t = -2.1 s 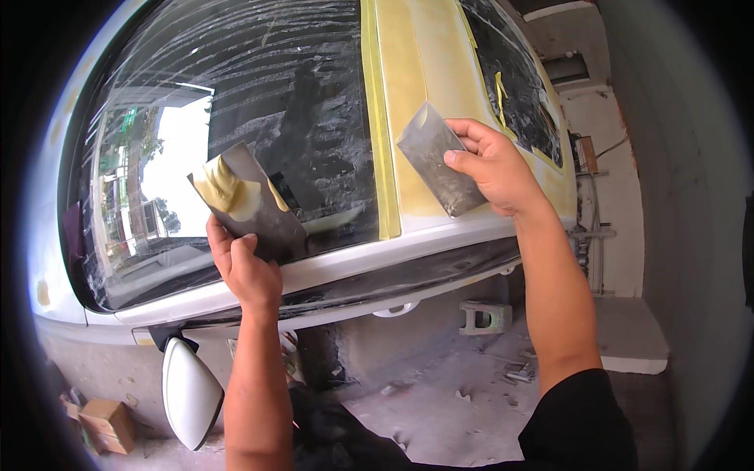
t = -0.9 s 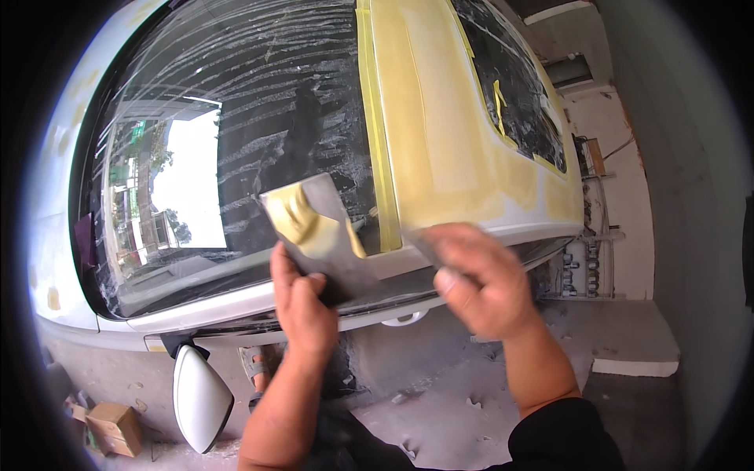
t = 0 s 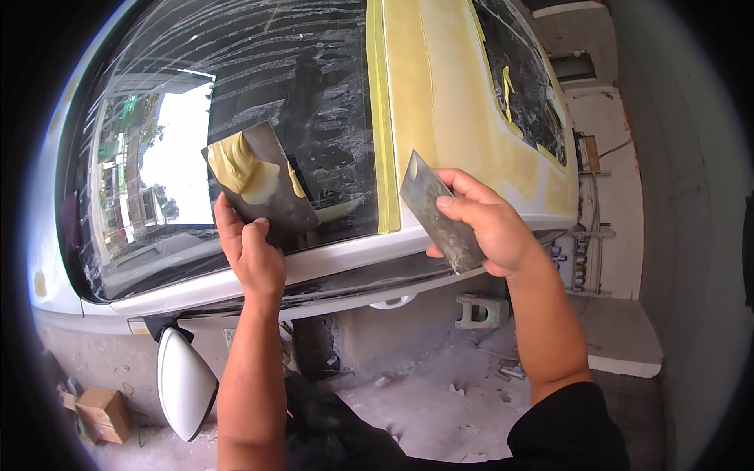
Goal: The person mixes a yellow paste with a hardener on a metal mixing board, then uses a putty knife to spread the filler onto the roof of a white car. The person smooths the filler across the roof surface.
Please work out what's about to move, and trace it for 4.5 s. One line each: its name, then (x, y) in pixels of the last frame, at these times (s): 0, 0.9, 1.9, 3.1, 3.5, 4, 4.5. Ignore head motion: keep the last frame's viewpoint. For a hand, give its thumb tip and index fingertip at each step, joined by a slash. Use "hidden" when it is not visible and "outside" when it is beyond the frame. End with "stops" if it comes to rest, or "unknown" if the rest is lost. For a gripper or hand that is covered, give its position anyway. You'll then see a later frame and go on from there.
metal mixing board with yellow filler: (259, 185) (298, 58) (311, 54) (308, 52) (310, 50) (309, 48) (316, 52)
flat metal putty spreader: (442, 212) (494, 73) outside (419, 10) (421, 32) (427, 86) (428, 174)
left hand: (258, 223)/(240, 177) (288, 85)/(276, 53) (299, 85)/(289, 48) (295, 82)/(290, 46) (295, 78)/(290, 43) (293, 71)/(290, 40) (295, 68)/(294, 41)
right hand: (439, 200)/(419, 185) (501, 108)/(489, 65) outside outside (433, 18)/(428, 7) (443, 71)/(434, 55) (451, 172)/(436, 145)

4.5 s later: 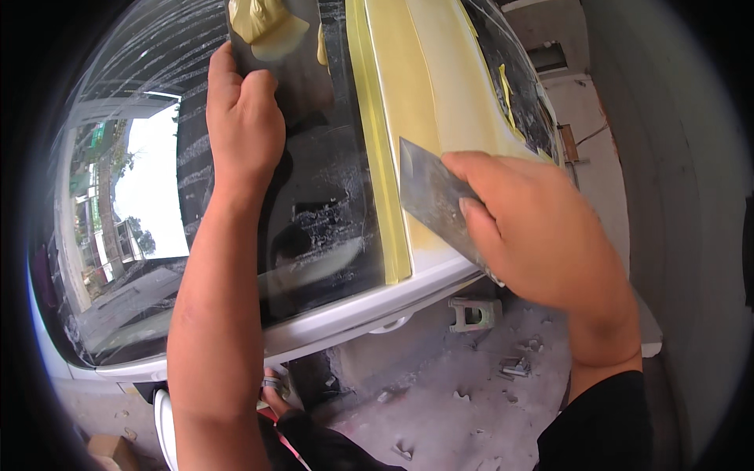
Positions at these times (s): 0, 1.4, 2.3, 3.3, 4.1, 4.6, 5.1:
metal mixing board with yellow filler: (286, 53) (565, 462) hidden hidden (720, 387) (223, 103) (277, 33)
flat metal putty spreader: (448, 208) (572, 362) (643, 439) hidden (666, 355) (591, 163) (475, 17)
left hand: (260, 75)/(257, 41) outside/(531, 462) unknown
right hand: (477, 205)/(455, 169) (568, 390)/(582, 337) (638, 435)/(670, 391) unknown

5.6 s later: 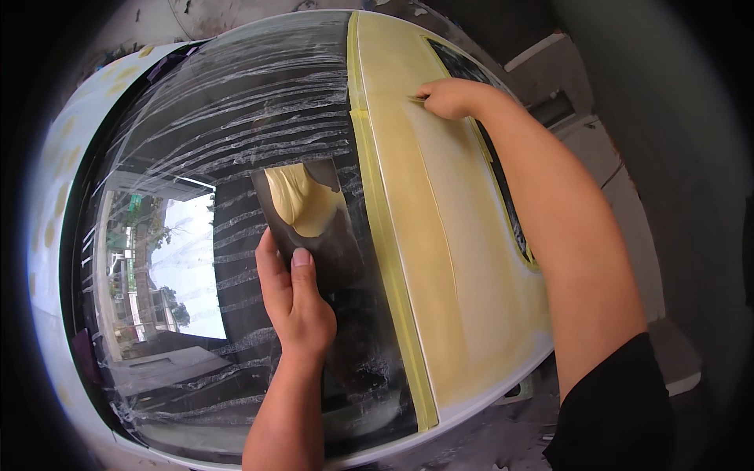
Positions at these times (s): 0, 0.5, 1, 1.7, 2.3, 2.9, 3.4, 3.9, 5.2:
metal mixing board with yellow filler: (311, 221) (309, 225) (312, 225) (307, 225) (297, 224) (298, 227) (298, 230) (301, 229) (303, 244)
flat metal putty spreader: (419, 99) (404, 101) (411, 128) (441, 227) (469, 350) (485, 373) (454, 306) (461, 246) (489, 179)
left hand: (297, 251)/(280, 218) (298, 254)/(283, 221) (299, 251)/(284, 219) (292, 246)/(277, 215) (277, 243)/(269, 214) (278, 246)/(269, 215) (280, 250)/(271, 217) (284, 251)/(270, 217) (289, 263)/(273, 229)
right hand: (433, 105)/(418, 103) (422, 107)/(405, 106) (435, 137)/(413, 130) (472, 244)/(446, 224) (491, 381)/(471, 357) (504, 401)/(488, 373) (474, 338)/(454, 308) (483, 270)/(464, 240) (506, 203)/(491, 171)

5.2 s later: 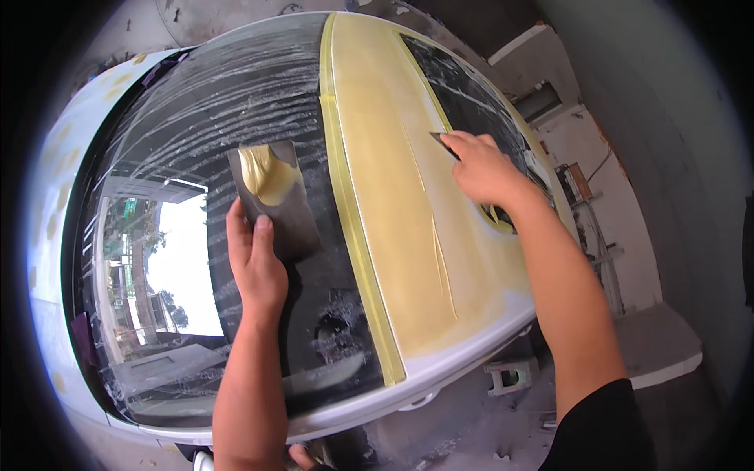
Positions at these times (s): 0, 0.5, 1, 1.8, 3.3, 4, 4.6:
flat metal putty spreader: (445, 145) (388, 79) (364, 102) (411, 174) (398, 88) (411, 144) (444, 275)
left hand: (262, 218)/(250, 192) (266, 221)/(256, 192) (265, 221)/(254, 193) (269, 219)/(257, 189) (267, 241)/(255, 199) (260, 235)/(252, 198) (251, 225)/(245, 192)
right hand: (463, 164)/(448, 138) (400, 88)/(390, 82) (384, 107)/(368, 106) (433, 208)/(408, 165) (409, 93)/(397, 93) (429, 152)/(412, 145) (464, 304)/(446, 281)

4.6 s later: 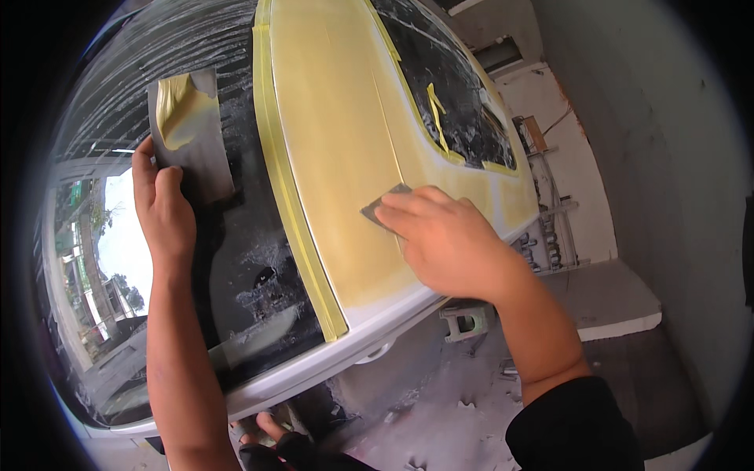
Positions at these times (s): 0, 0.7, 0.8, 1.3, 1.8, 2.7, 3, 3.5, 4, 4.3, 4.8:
metal mixing board with yellow filler: (191, 138) (239, 144) (269, 159) (218, 151) stops
flat metal putty spreader: (388, 208) (429, 253) (380, 208) (373, 63) (346, 11) (341, 97) (365, 174) (402, 280) (398, 120) (411, 216) (405, 187)
left hand: (167, 169)/(163, 135) (212, 184)/(212, 140) (241, 194)/(244, 142) (199, 190)/(197, 141) (210, 191)/(203, 144) (202, 188)/(199, 143) (196, 181)/(196, 142) (195, 180)/(195, 141) (195, 181)/(196, 139) (191, 181)/(191, 143) (198, 181)/(195, 139)
right hand: (412, 241)/(390, 215) (438, 302)/(417, 261) (408, 278)/(383, 230) (385, 97)/(371, 59) (355, 19)/(345, 10) (370, 109)/(345, 95) (396, 203)/(367, 181) (428, 322)/(400, 294) (418, 137)/(393, 121) (439, 247)/(412, 218) (431, 213)/(403, 176)

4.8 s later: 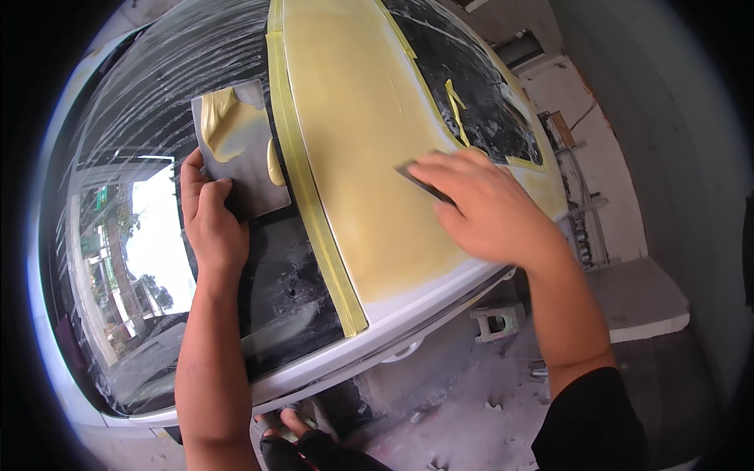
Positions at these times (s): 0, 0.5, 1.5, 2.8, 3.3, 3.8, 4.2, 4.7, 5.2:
metal mixing board with yellow filler: (242, 151) (243, 151) (244, 153) (234, 150) (287, 171) (318, 120) (490, 154) (468, 225) (492, 208)
flat metal putty spreader: (424, 183) (392, 217) (422, 146) (435, 222) (421, 213) (521, 214) (487, 240) (630, 223) (600, 182)
left hand: (220, 183)/(216, 143) (221, 180)/(219, 142) (223, 185)/(219, 147) (212, 188)/(210, 161) (257, 214)/(260, 154) (304, 194)/(273, 109) (466, 243)/(467, 145) (431, 254)/(450, 200) (466, 257)/(459, 182)
right hand: (451, 208)/(422, 172) (421, 258)/(394, 227) (446, 177)/(415, 144) (464, 255)/(434, 223) (448, 286)/(431, 239) (528, 242)/(534, 189) (506, 238)/(500, 202) (634, 249)/(642, 199) (576, 229)/(600, 190)

